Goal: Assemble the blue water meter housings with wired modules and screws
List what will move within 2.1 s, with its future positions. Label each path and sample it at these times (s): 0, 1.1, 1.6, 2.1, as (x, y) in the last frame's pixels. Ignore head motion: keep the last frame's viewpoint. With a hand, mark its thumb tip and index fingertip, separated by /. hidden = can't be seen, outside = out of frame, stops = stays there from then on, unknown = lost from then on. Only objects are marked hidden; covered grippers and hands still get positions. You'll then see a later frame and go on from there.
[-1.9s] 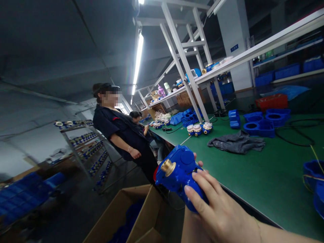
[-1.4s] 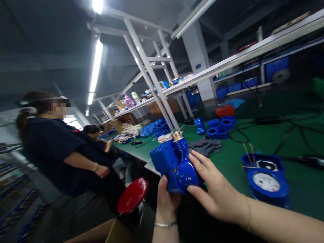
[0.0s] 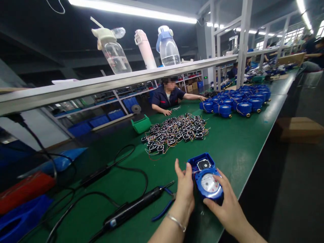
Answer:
black electric screwdriver: (136, 207) (136, 207) (136, 207) (167, 206)

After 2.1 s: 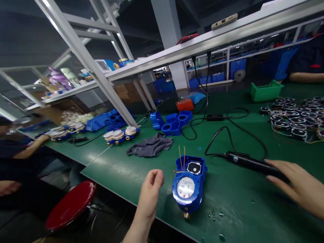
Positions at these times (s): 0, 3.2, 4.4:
blue water meter with loose wires: (189, 184) (225, 181) (224, 181)
black electric screwdriver: (256, 166) (287, 137) (288, 141)
left hand: (165, 173)/(169, 175) (227, 192)/(231, 182) (227, 191)/(230, 182)
right hand: (266, 177)/(262, 161) (191, 136)/(200, 123) (198, 140)/(206, 122)

